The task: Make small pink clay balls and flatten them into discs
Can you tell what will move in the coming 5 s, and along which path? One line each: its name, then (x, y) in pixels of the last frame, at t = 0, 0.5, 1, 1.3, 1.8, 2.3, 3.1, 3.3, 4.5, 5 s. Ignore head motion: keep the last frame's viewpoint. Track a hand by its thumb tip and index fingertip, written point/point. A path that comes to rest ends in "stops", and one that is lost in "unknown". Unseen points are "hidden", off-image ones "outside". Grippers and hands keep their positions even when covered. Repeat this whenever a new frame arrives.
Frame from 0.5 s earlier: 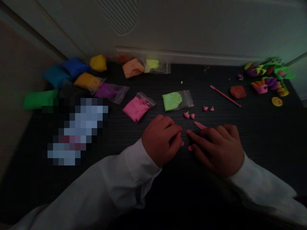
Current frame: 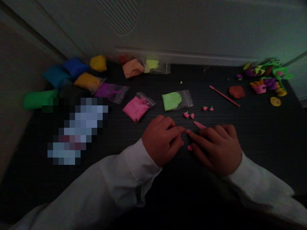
right hand: (194, 146)/(188, 133) (196, 146)/(190, 132) (194, 148)/(187, 133) (194, 148)/(188, 132) (194, 146)/(188, 131) (194, 144)/(190, 131) (197, 145)/(191, 132) (196, 146)/(189, 134) (196, 145)/(190, 132) (204, 139)/(200, 129)

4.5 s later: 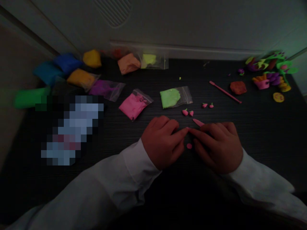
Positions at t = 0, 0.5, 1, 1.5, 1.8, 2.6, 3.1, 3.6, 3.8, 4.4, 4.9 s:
left hand: (184, 140)/(189, 129) (186, 142)/(190, 129) (186, 141)/(189, 128) (185, 141)/(190, 129) (185, 142)/(189, 130) (186, 144)/(191, 129) (187, 144)/(191, 129) (189, 144)/(192, 130) (190, 146)/(192, 129) (189, 145)/(190, 128) (188, 142)/(191, 129)
right hand: (195, 143)/(189, 130) (204, 137)/(199, 127) (205, 137)/(202, 126) stops

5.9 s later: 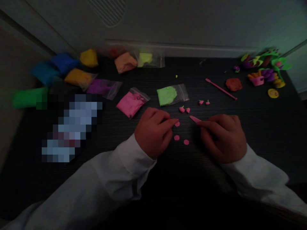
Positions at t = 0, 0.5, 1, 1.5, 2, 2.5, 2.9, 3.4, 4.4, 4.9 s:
small pink clay disc: (186, 142) (186, 142) (186, 142) (186, 142) (186, 142) (186, 142) (186, 142) (186, 143) (184, 138) (179, 137)
right hand: (203, 131)/(199, 124) (202, 131)/(199, 124) (203, 131)/(199, 124) (203, 131)/(199, 124) (201, 132)/(198, 125) (199, 135)/(195, 127) (192, 145)/(186, 138) (191, 146)/(186, 139) (189, 145)/(186, 140) (186, 143)/(181, 140)

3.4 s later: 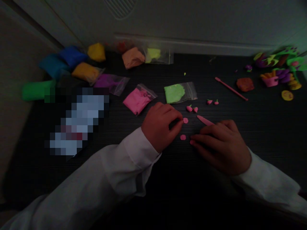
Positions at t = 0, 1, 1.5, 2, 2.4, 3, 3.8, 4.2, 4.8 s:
small pink clay disc: (186, 120) (186, 120) (185, 120) (185, 120) (185, 121) (186, 120) (186, 120) (185, 119) (193, 121)
small pink clay disc: (192, 142) (191, 138) (186, 137) stops
left hand: (183, 122)/(182, 121) (182, 122)/(182, 121) (183, 122)/(182, 121) (183, 122)/(182, 121) (183, 121)/(182, 120) (183, 122)/(185, 119) (186, 120)/(186, 117) (187, 121)/(187, 117) (193, 123)/(193, 113)
right hand: (198, 146)/(193, 139) (196, 145)/(193, 140) (193, 143)/(188, 140) (192, 143)/(187, 139) (192, 143)/(188, 138) (196, 136)/(194, 130) (227, 115)/(224, 110) (245, 102)/(240, 102) (205, 129)/(201, 122)

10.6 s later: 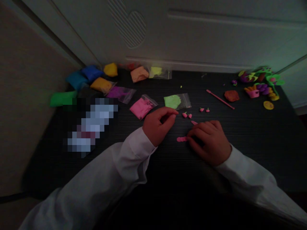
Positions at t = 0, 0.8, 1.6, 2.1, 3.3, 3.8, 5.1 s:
right hand: (191, 139)/(189, 137) (190, 140)/(187, 137) (191, 140)/(188, 138) (191, 141)/(188, 139) (189, 139)/(187, 138) (191, 141)/(187, 138) (189, 145)/(189, 138)

